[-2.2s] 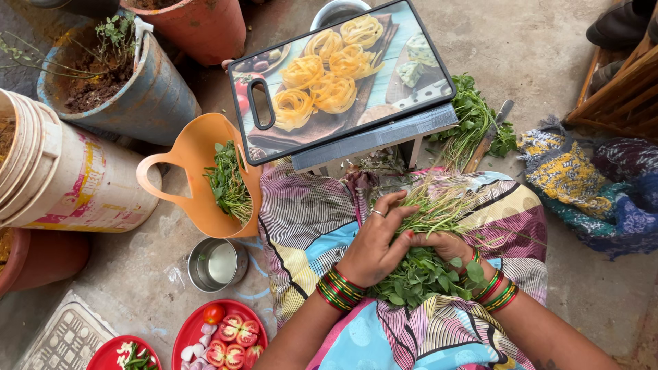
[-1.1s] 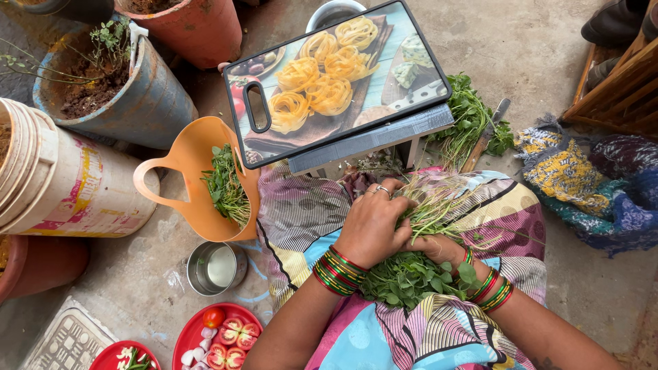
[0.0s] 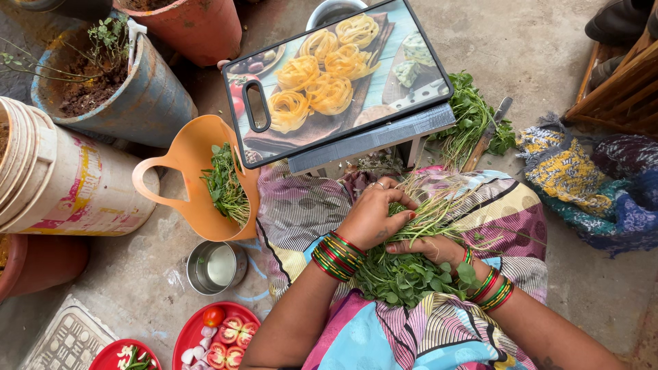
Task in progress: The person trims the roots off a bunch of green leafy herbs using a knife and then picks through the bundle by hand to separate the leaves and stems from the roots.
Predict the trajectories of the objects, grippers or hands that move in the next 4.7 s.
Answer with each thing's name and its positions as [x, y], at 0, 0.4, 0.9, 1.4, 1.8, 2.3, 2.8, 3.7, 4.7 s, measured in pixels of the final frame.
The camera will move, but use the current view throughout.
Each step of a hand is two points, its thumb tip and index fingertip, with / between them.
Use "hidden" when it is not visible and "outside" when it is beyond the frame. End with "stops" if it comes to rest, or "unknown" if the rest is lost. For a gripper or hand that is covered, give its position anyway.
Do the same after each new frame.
left hand: [413, 217]/[413, 207] [408, 213]/[407, 206] [399, 197]/[402, 195] [351, 199]/[352, 166] [379, 228]/[375, 208] [367, 215]/[368, 212] [360, 213]/[364, 209] [358, 205]/[371, 205] [379, 225]/[389, 217]
right hand: [392, 248]/[384, 248] [391, 249]/[383, 247] [392, 248]/[387, 252] [393, 246]/[379, 236] [401, 242]/[390, 235] [419, 237]/[406, 238] [428, 237]/[419, 239] [431, 231]/[420, 237] [421, 236]/[411, 239]

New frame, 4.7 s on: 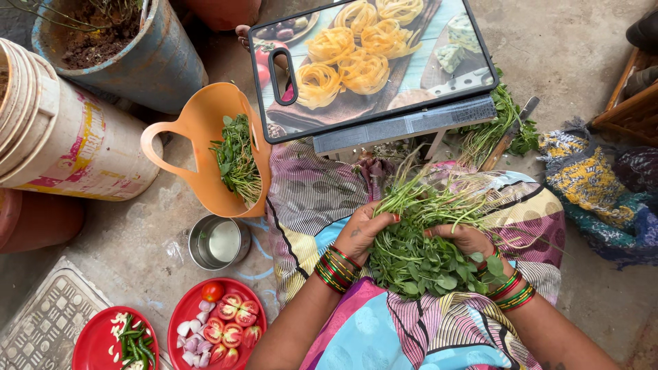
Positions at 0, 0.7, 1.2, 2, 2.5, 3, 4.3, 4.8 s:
bunch of leafy green herbs with roots: [428, 236] [430, 237] [430, 237] [435, 237] [458, 237] [466, 238] [538, 232] [529, 226]
smaller bunch of leafy green herbs: hidden hidden hidden hidden [393, 225] [397, 223] [337, 200] [335, 176]
left hand: [394, 216]/[404, 210] [382, 207]/[388, 207] [393, 212]/[402, 208] [392, 201]/[402, 205] [378, 193]/[393, 199] [377, 190]/[392, 194] [291, 176]/[318, 177] [292, 142]/[317, 142]
right hand: [432, 231]/[421, 233] [439, 228]/[426, 225] [433, 230]/[416, 211] [441, 233]/[422, 210] [460, 233]/[450, 212] [478, 234]/[467, 214] [608, 225]/[589, 222] [581, 218]/[561, 214]

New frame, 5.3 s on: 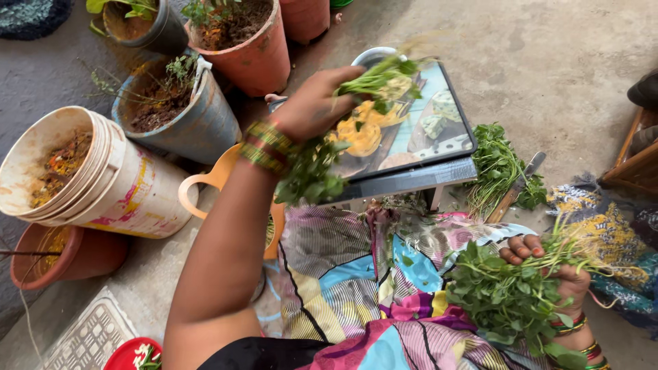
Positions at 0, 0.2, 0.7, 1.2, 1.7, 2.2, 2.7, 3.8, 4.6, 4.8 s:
bunch of leafy green herbs with roots: [519, 283] [513, 287] [504, 293] [476, 282] [459, 292] [462, 291] [468, 287] [470, 288] stops
smaller bunch of leafy green herbs: [344, 118] [376, 129] [402, 147] [375, 141] stops
left hand: [360, 98]/[374, 81] [408, 108]/[420, 95] [418, 134]/[414, 110] [443, 246]/[440, 232] [439, 266]/[431, 258] [404, 231]/[404, 232] [421, 260]/[419, 246] [396, 234]/[394, 232] [445, 284]/[440, 277] [438, 277]/[433, 275]
right hand: [563, 268]/[543, 260] [549, 269]/[528, 257] [523, 276]/[505, 263] [485, 267]/[458, 250] [461, 293]/[450, 286] [469, 286]/[433, 255] [483, 278]/[440, 242] [490, 286]/[452, 244] stops

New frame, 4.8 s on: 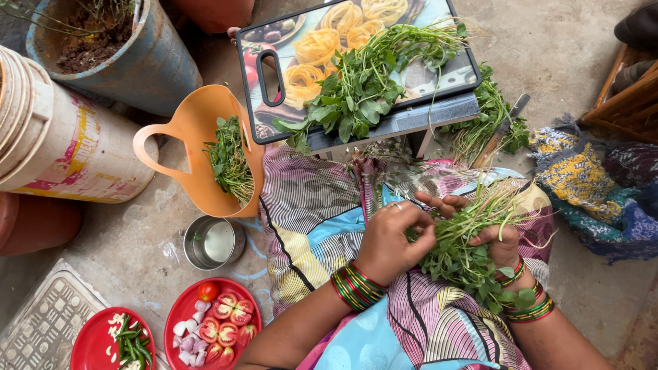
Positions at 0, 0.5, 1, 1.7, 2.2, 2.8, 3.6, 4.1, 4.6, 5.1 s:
bunch of leafy green herbs with roots: [469, 243] [460, 243] [460, 246] [455, 243] [455, 245] [453, 245] [451, 244] [453, 247] [453, 247] [451, 241]
left hand: [433, 232]/[427, 230] [409, 211]/[403, 208] [369, 184]/[365, 180] [438, 241]/[420, 218] [410, 200]/[411, 201] [420, 224]/[428, 213] [422, 226]/[422, 220] [407, 211]/[404, 203] [385, 200]/[379, 182] [415, 230]/[412, 215]
right hand: [485, 239]/[444, 199] [465, 246]/[429, 205] [457, 252]/[425, 208] [443, 241]/[428, 204] [444, 253]/[420, 205] [444, 250]/[421, 217] [442, 250]/[425, 229] [443, 255]/[418, 211] [444, 256]/[416, 209] [441, 241]/[425, 203]

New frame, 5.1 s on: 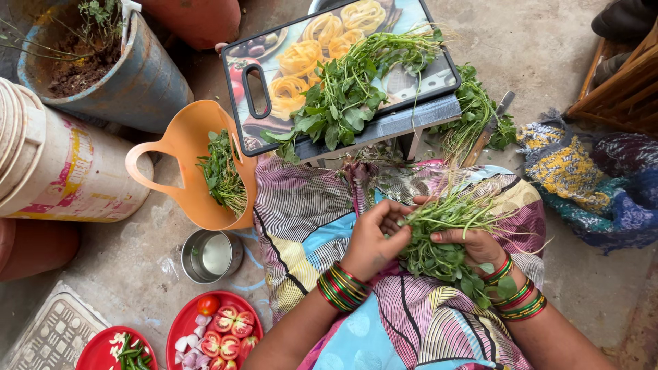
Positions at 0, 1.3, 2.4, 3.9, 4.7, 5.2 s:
left hand: [410, 230]/[407, 215] [403, 211]/[410, 203] [390, 206]/[399, 197] [393, 206]/[394, 201] [406, 224]/[387, 221] [399, 220]/[388, 213]
right hand: [437, 239]/[419, 203] [427, 219]/[420, 226] [437, 213]/[420, 207] [454, 221]/[438, 206] [447, 227]/[431, 208] [446, 245]/[432, 216]

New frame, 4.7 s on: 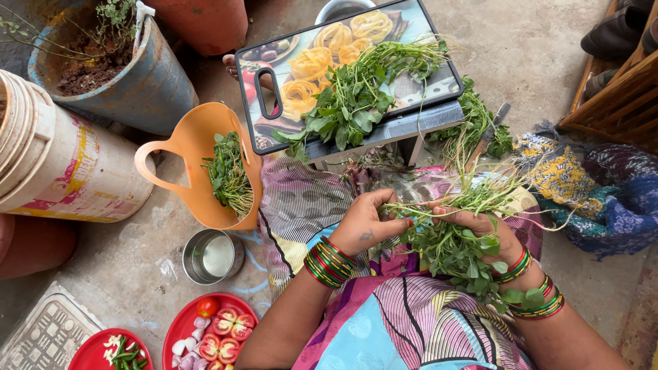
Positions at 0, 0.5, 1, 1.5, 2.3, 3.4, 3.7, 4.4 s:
left hand: [411, 222]/[392, 220] [404, 220]/[393, 212] [400, 213]/[403, 209] [401, 216]/[404, 208] [402, 216]/[403, 210] [405, 214]/[405, 201] [401, 215]/[405, 216] [395, 204]/[406, 210]
right hand: [449, 227]/[433, 210] [449, 245]/[435, 216] [456, 244]/[440, 222] [448, 225]/[426, 214] [445, 236]/[425, 221] [436, 236]/[418, 228] [443, 238]/[427, 219] [470, 214]/[436, 216]

